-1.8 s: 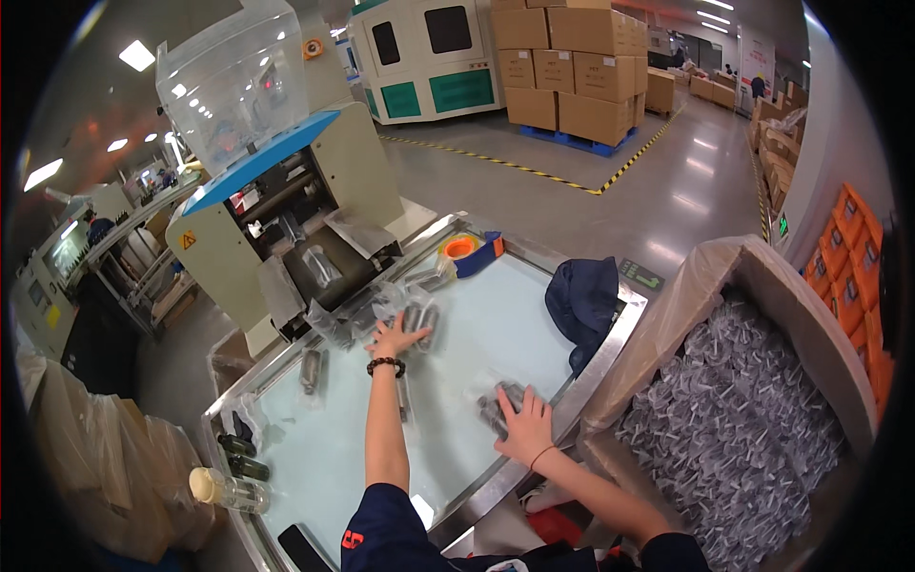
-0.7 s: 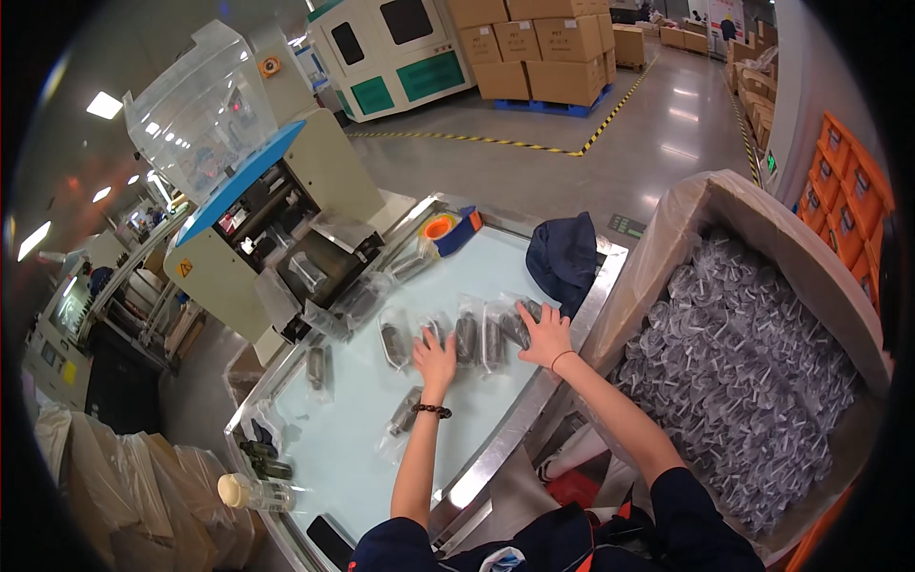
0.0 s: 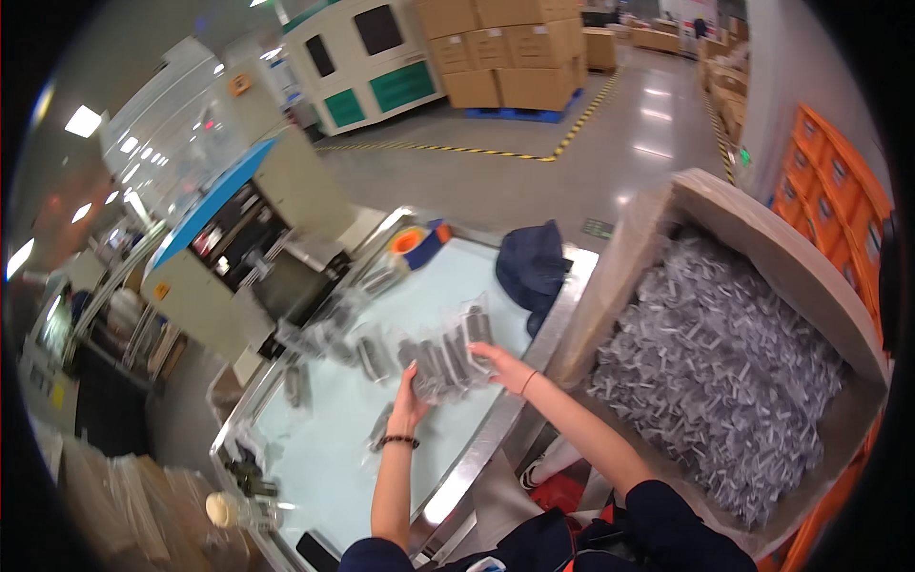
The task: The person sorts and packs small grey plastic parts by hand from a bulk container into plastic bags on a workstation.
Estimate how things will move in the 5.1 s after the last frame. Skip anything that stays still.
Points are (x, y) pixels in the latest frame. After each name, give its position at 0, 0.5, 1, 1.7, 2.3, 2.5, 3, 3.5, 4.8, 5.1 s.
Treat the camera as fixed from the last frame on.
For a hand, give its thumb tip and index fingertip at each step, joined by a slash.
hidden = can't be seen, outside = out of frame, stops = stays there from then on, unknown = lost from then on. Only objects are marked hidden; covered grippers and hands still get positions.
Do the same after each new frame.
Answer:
bunch of bagged grey parts: (446, 360) (692, 337) (714, 327) hidden hidden hidden hidden hidden hidden hidden
bagged grey part: (380, 426) (380, 426) (380, 426) (380, 426) (462, 404) (468, 382) (457, 366) (457, 379) (771, 362) hidden
bagged grey part: (372, 357) (372, 357) (372, 357) (372, 357) (381, 351) (382, 348) (446, 378) (452, 393) (765, 366) hidden
pair of bagged grey parts: hidden hidden hidden (337, 349) (337, 349) (337, 349) (332, 348) (350, 346) (458, 389) (467, 378)
left hand: (413, 364)/(428, 356) (655, 359)/(648, 346) (645, 340)/(659, 358) (469, 431)/(469, 412) (401, 370)/(388, 349) (404, 363)/(392, 343) (344, 350)/(314, 354) (378, 329)/(358, 323) (467, 399)/(434, 365) (470, 407)/(450, 357)
right hand: (467, 349)/(465, 343) (732, 375)/(709, 354) (788, 385)/(757, 386) (739, 342)/(749, 319) (463, 444)/(441, 428) (452, 413)/(439, 383) (443, 385)/(447, 343) (455, 410)/(444, 362) (768, 356)/(771, 354) (760, 358)/(771, 341)

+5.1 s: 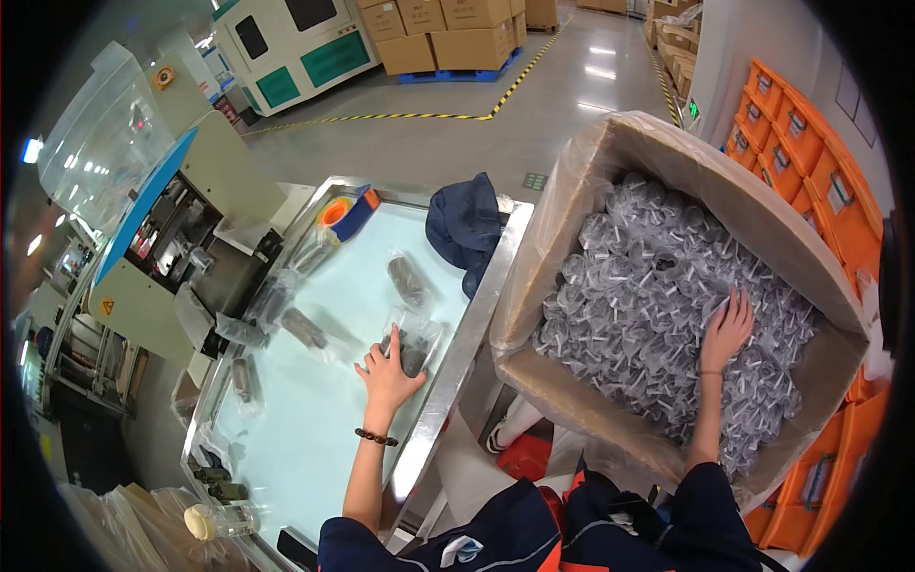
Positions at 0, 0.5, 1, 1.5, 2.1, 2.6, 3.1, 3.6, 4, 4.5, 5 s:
pair of bagged grey parts: (412, 347) (581, 393) (772, 333) hidden hidden hidden hidden hidden hidden hidden hidden
bagged grey part: (406, 280) (406, 280) (406, 280) (403, 272) (413, 314) (388, 315) (402, 316) (803, 351) hidden hidden hidden
bagged grey part: (303, 329) (303, 329) (334, 343) (372, 285) (425, 332) (405, 337) (402, 354) (801, 355) hidden hidden hidden
pair of bagged grey parts: hidden hidden hidden (309, 345) (309, 345) (277, 377) (312, 338) (314, 358) (488, 340) (619, 372) (796, 338)
left hand: (419, 378)/(391, 327) (558, 429)/(559, 369) (352, 354)/(331, 333) (409, 282)/(373, 274) (417, 341)/(432, 304) (287, 386)/(277, 365) (328, 345)/(298, 326) (325, 372)/(295, 346) (476, 383)/(453, 318) (573, 403)/(581, 375) (551, 373)/(560, 346)
right hand: (724, 309)/(735, 291) (541, 451)/(569, 380) (764, 350)/(785, 328) (777, 332)/(782, 325) (465, 365)/(450, 330) (422, 354)/(399, 313) (418, 376)/(394, 325) (790, 369)/(807, 355) (768, 372)/(790, 358) (599, 419)/(634, 357) (800, 345)/(801, 341)

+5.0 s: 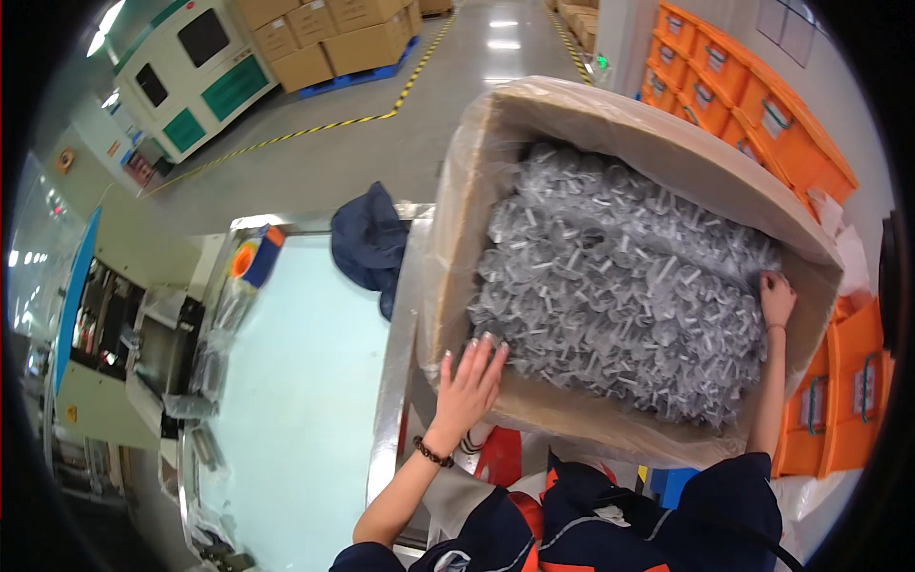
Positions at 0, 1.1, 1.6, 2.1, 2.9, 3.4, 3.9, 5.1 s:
bagged grey part: (206, 448) (206, 448) (206, 448) (206, 448) (206, 448) (202, 446) (293, 450) (346, 450)
bagged grey part: hidden (201, 369) (208, 369) (254, 366) (307, 372) (303, 387) (320, 363) (685, 286)
bagged grey part: hidden (181, 400) (181, 400) (181, 400) (212, 433) (282, 447) (324, 448) (372, 458)
left hand: (499, 377)/(501, 349) (437, 339)/(423, 302) (222, 349)/(206, 350) (255, 365)/(246, 379) (221, 419)/(212, 428) (219, 447)/(194, 444) (327, 473)/(279, 442) (378, 483)/(322, 440)
right hand: (767, 282)/(767, 277) (750, 339)/(765, 325) unknown

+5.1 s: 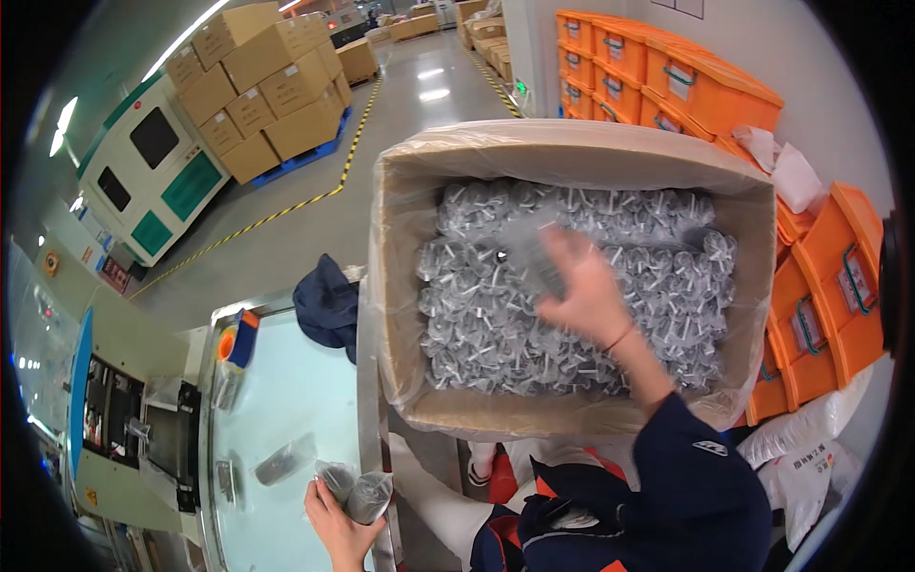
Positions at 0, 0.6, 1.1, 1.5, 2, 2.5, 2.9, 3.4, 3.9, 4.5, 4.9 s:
bagged grey part: (336, 483) (412, 443) (459, 404) (640, 218) hidden hidden hidden hidden hidden hidden hidden
bagged grey part: (369, 496) (441, 459) (490, 406) (653, 218) hidden hidden hidden hidden hidden hidden hidden
bagged grey part: (279, 465) (279, 465) (279, 465) (279, 465) (305, 452) (331, 421) (330, 424) (339, 424) (334, 431) (535, 213) (580, 224)
bagged grey part: (226, 480) (226, 480) (226, 480) (226, 480) (226, 480) (232, 495) (322, 462) (320, 449) (321, 448) (508, 235) (570, 229)
bagged grey part: hidden hidden (236, 435) (236, 435) (236, 435) (236, 435) (236, 435) (266, 387) (268, 398) (400, 323) (522, 219)
bagged grey part: (227, 389) (227, 389) (227, 389) (227, 389) (227, 389) (227, 389) (227, 389) (227, 389) (250, 399) (353, 310) (503, 218)
left hand: (376, 515)/(314, 478) (442, 478)/(400, 432) (474, 441)/(479, 409) (330, 443)/(305, 424) (311, 443)/(303, 445) (245, 481)/(235, 482) (271, 441)/(259, 427) (284, 394)/(252, 374) (281, 416)/(245, 392) (400, 369)/(379, 312) (557, 222)/(525, 204)
right hand: (544, 306)/(540, 237) (604, 278)/(604, 251) (513, 408)/(499, 371) (657, 220)/(645, 198) (574, 308)/(572, 281) (343, 461)/(328, 440) (327, 452)/(317, 410) (365, 461)/(333, 427) (362, 462)/(325, 435) (524, 277)/(528, 213) (571, 226)/(580, 210)

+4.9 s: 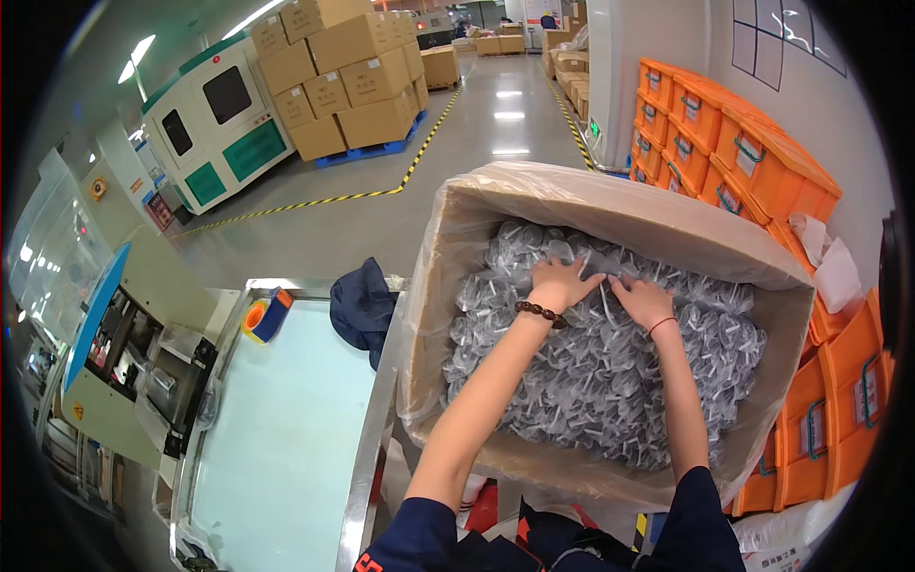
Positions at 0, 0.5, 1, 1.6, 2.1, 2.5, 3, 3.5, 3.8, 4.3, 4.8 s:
bagged grey part: hidden (227, 420) (227, 420) (236, 424) (259, 424) (291, 464) (289, 402) (269, 399) (264, 397) (276, 406) (304, 424)
bagged grey part: hidden hidden hidden hidden hidden (254, 445) (288, 441) (334, 428) (334, 426) (332, 423) (338, 448)
pair of bagged grey parts: hidden hidden hidden (203, 408) (203, 408) (203, 408) (203, 408) (212, 403) (214, 431) (236, 441) (271, 423)
left hand: (602, 282)/(576, 256) (598, 299)/(588, 277) (514, 404)/(520, 385) (276, 421)/(252, 405) (300, 412)/(294, 408) (276, 433)/(258, 417) (289, 457)/(298, 433) (229, 403)/(209, 398) (233, 429)/(212, 420) (251, 438)/(226, 438) (306, 427)/(296, 425)
right hand: (614, 288)/(627, 272) (612, 285)/(622, 285) (564, 387)/(568, 356) (573, 383)/(569, 355) (556, 390)/(553, 360) (352, 495)/(335, 474) (359, 429)/(357, 405) (334, 445)/(321, 421) (333, 438)/(318, 412) (330, 437)/(318, 399) (360, 463)/(334, 424)

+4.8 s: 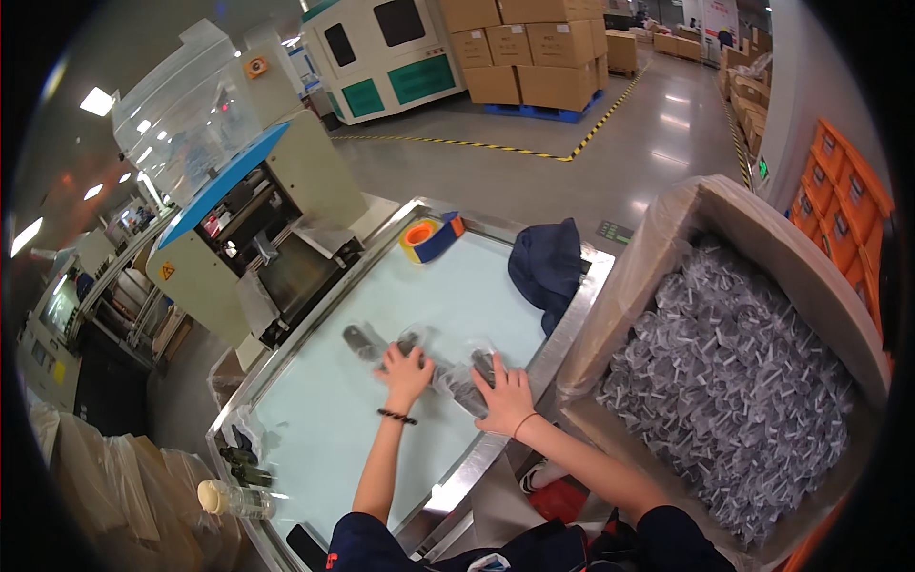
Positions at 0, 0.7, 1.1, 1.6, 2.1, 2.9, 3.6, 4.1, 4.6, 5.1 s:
bagged grey part: (486, 369) (719, 301) (743, 274) (730, 268) hidden hidden hidden hidden hidden hidden
bagged grey part: (466, 395) (681, 312) (716, 276) (705, 270) hidden hidden hidden hidden hidden hidden
pair of bagged grey parts: (407, 347) (496, 371) (709, 259) (711, 249) hidden hidden hidden hidden hidden hidden
bagged grey part: (359, 342) (359, 342) (359, 342) (359, 342) (359, 342) (363, 348) (612, 420) (708, 258) (698, 256) (698, 256)
left hand: (436, 362)/(423, 356) (488, 408)/(485, 350) (700, 306)/(692, 251) (706, 238)/(701, 246) (698, 280)/(688, 269) (386, 354)/(357, 339) (573, 448)/(586, 414) (588, 440)/(602, 416) (586, 450)/(597, 417) (582, 449)/(597, 417)
right hand: (481, 418)/(474, 370) (671, 348)/(705, 290) (706, 306)/(718, 279) (703, 271)/(703, 285) (700, 237)/(693, 243) (640, 322)/(659, 290) (598, 437)/(623, 387) (704, 269)/(718, 245) (631, 383)/(643, 353) unknown

